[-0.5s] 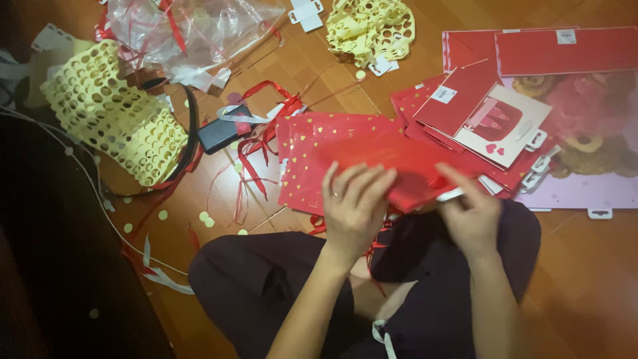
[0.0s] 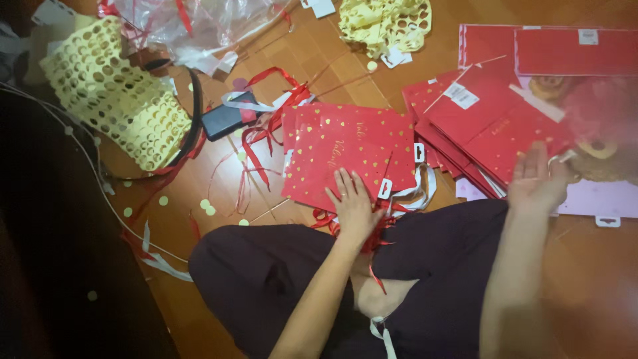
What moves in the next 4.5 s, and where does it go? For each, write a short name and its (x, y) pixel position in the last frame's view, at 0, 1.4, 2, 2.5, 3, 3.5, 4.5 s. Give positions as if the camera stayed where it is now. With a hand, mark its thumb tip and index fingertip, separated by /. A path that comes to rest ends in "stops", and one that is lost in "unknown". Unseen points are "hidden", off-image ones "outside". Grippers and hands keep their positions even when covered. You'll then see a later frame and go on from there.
white plastic hang tag: (385, 188) (385, 188) (369, 171) (371, 170) (374, 170) (371, 171) (377, 171)
left hand: (379, 213)/(351, 174) (377, 196)/(356, 166) (360, 180)/(358, 180) (357, 181)/(358, 176) (357, 182)/(360, 178) (358, 181)/(359, 178) (362, 182)/(366, 178)
right hand: (568, 156)/(552, 143) (385, 203)/(383, 200) (380, 175)/(383, 167) (396, 169)/(394, 174) (411, 163)/(400, 162) (390, 178)/(390, 160) (369, 186)/(371, 183)

